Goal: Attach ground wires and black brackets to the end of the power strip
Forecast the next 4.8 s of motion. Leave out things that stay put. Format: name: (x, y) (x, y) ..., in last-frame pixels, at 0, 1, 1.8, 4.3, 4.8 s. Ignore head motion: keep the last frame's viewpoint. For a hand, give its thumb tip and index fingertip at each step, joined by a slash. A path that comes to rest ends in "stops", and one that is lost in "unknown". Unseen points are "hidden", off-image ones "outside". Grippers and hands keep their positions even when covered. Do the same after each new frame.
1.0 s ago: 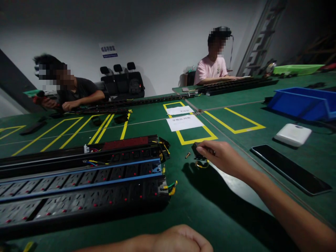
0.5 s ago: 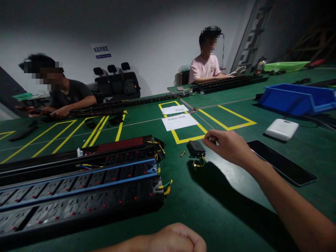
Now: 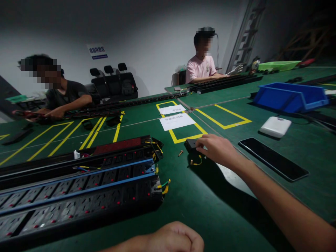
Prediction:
right hand: (199, 147)/(197, 148) (154, 155)/(155, 158) (198, 137)/(195, 136) (170, 142)/(173, 145) unknown

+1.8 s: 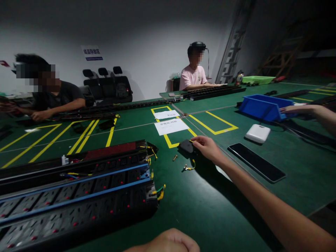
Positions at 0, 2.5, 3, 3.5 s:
right hand: (192, 142)/(189, 141) (165, 147)/(168, 150) unknown

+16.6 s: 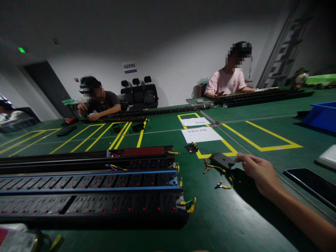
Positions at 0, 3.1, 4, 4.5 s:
right hand: (236, 154)/(235, 160) (237, 152)/(232, 161) (233, 157)/(227, 165) (237, 157)/(230, 164)

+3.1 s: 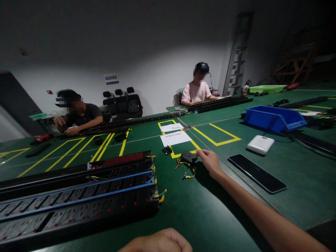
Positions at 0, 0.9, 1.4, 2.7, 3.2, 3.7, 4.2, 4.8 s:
small brass screw: (176, 167) (176, 167) (176, 167) (170, 167) (166, 179) (165, 182) hidden hidden
left hand: outside (127, 246)/outside (128, 249)/outside (156, 180)/(159, 169) (161, 186)/(164, 182) (162, 187)/(164, 183) (171, 197)/(167, 184) (175, 201)/(166, 181)
right hand: (197, 150)/(196, 157) (195, 154)/(193, 161) (197, 154)/(195, 160) (172, 168)/(173, 168) (165, 181)/(165, 180) (164, 183)/(167, 180) (161, 186)/(164, 185) (160, 189)/(164, 188)

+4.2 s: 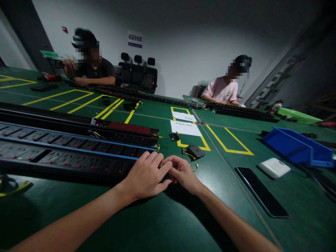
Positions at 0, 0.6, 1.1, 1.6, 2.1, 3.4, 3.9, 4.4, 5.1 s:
left hand: (168, 179)/(167, 166) (170, 183)/(168, 163) (166, 175)/(161, 171) (164, 176)/(160, 175) (163, 175)/(160, 174) (167, 177)/(156, 170) (164, 178)/(159, 169) (164, 177)/(158, 172) (162, 178)/(158, 176)
right hand: (163, 165)/(163, 165) (161, 167)/(162, 168) (168, 157)/(167, 158) (167, 159)/(165, 160) (167, 160)/(160, 167) (166, 161)/(161, 169) (166, 162)/(161, 169) (168, 158)/(164, 167) (170, 163)/(169, 177)

